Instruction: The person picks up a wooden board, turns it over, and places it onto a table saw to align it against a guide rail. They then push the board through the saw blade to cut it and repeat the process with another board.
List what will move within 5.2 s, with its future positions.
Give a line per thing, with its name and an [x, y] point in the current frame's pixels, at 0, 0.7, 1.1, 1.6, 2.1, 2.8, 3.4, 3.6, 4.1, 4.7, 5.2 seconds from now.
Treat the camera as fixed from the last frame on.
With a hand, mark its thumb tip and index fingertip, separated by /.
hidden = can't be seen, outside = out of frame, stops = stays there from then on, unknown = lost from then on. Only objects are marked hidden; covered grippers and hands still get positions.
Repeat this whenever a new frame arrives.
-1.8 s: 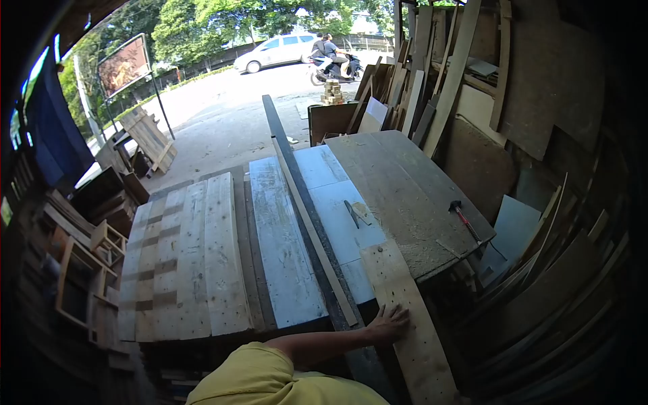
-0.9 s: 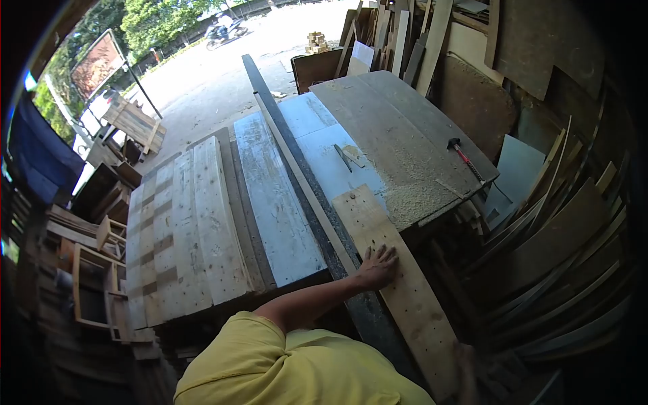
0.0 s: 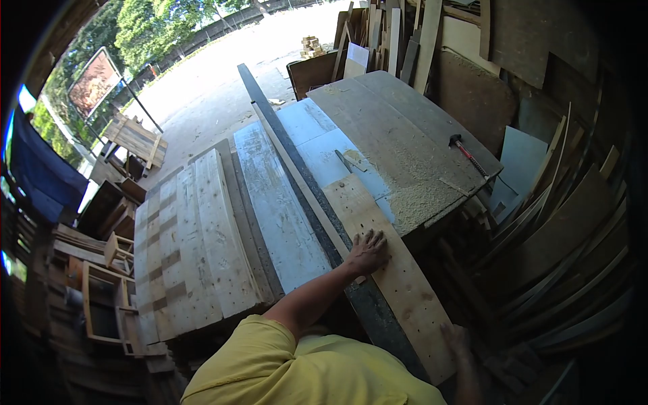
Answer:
wide wooden board with nail holes: [389, 271] [378, 252] [367, 236] [357, 220] [350, 207] [353, 209] [347, 198] [343, 194] [341, 191] [336, 183] [338, 180]
left hand: [388, 258]/[383, 237] [365, 232]/[361, 217] [332, 210]/[329, 198] [339, 218]/[341, 204] [340, 220]/[344, 203] [340, 220]/[347, 206] [342, 217]/[344, 202] [338, 212]/[341, 198] [334, 207]/[338, 194] [331, 198]/[333, 185] unknown
right hand: [443, 325]/[449, 331] [428, 301]/[438, 310] [418, 287]/[428, 293] [407, 270]/[419, 280] [398, 254]/[411, 265] [407, 257]/[422, 263] [421, 277]/[422, 276] [417, 270]/[417, 270] [416, 267]/[416, 268] [406, 255]/[407, 255] [398, 241]/[399, 242]

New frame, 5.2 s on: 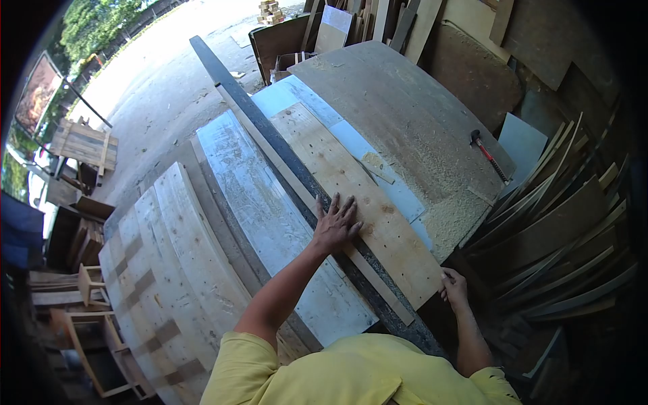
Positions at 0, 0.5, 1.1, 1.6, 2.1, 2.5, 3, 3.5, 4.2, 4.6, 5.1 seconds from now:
wide wooden board with nail holes: [359, 197] [351, 188] [342, 176] [335, 169] [327, 160] [324, 156] [326, 154] [323, 150] [313, 141] [306, 136] [294, 119]
right hand: [442, 274]/[440, 272] [434, 262]/[431, 258] [424, 248]/[422, 244] [416, 237]/[415, 233] [407, 226]/[407, 223] [401, 219]/[401, 215] [390, 239]/[391, 235] [379, 238]/[379, 237] [366, 221]/[367, 221] [358, 213]/[359, 211] [336, 186]/[339, 187]

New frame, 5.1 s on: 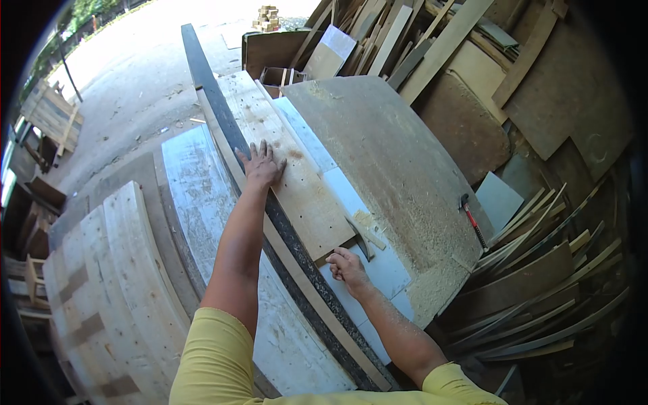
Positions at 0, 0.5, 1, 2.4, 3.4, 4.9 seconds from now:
wide wooden board with nail holes: [287, 161] [267, 129] [279, 151] [396, 325] [435, 330] [458, 360]
long narrow wooden spacer strip: [278, 247] [278, 247] [278, 247] [278, 247] [278, 247] [310, 284]
left hand: [285, 159]/[268, 142] [296, 198]/[277, 177] [305, 241]/[290, 215] [394, 357]/[392, 344] [427, 364]/[415, 344] [363, 345]/[352, 346]
right hand: [328, 257]/[332, 258] [316, 195]/[311, 203] [319, 232]/[328, 227] [483, 380]/[491, 357] [453, 378]/[440, 378] [486, 389]/[481, 393]

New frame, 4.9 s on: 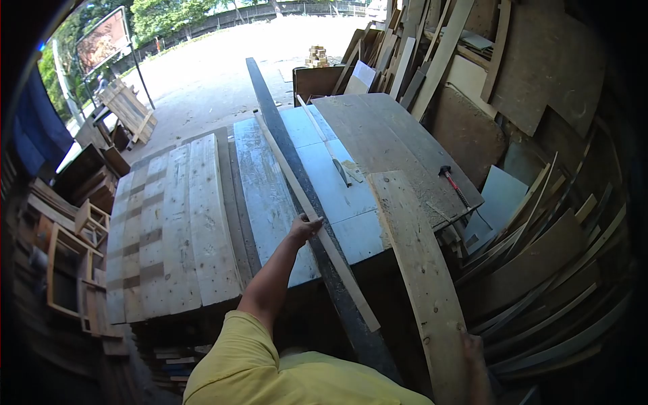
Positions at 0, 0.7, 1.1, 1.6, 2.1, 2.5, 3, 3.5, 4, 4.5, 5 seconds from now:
wide wooden board with nail holes: [424, 280] [414, 284] [387, 287] [378, 286] [374, 270] [370, 265] [364, 257] [360, 255] [354, 236] [351, 233] [345, 220]
long narrow wooden spacer strip: [314, 220] [355, 269] [354, 278] [346, 274] stops
left hand: [323, 215]/[318, 220] [381, 308]/[380, 315] [394, 350]/[392, 360] [359, 244]/[353, 245] [329, 214]/[326, 198] stops
right hand: [463, 329]/[462, 343] [452, 326]/[457, 339] [428, 319]/[436, 332] [418, 322]/[420, 329] [414, 315]/[420, 325] [412, 311]/[418, 325] [408, 304]/[416, 320] [402, 292]/[410, 307] [395, 281]/[404, 295] [386, 265]/[396, 281] [383, 257]/[392, 274]

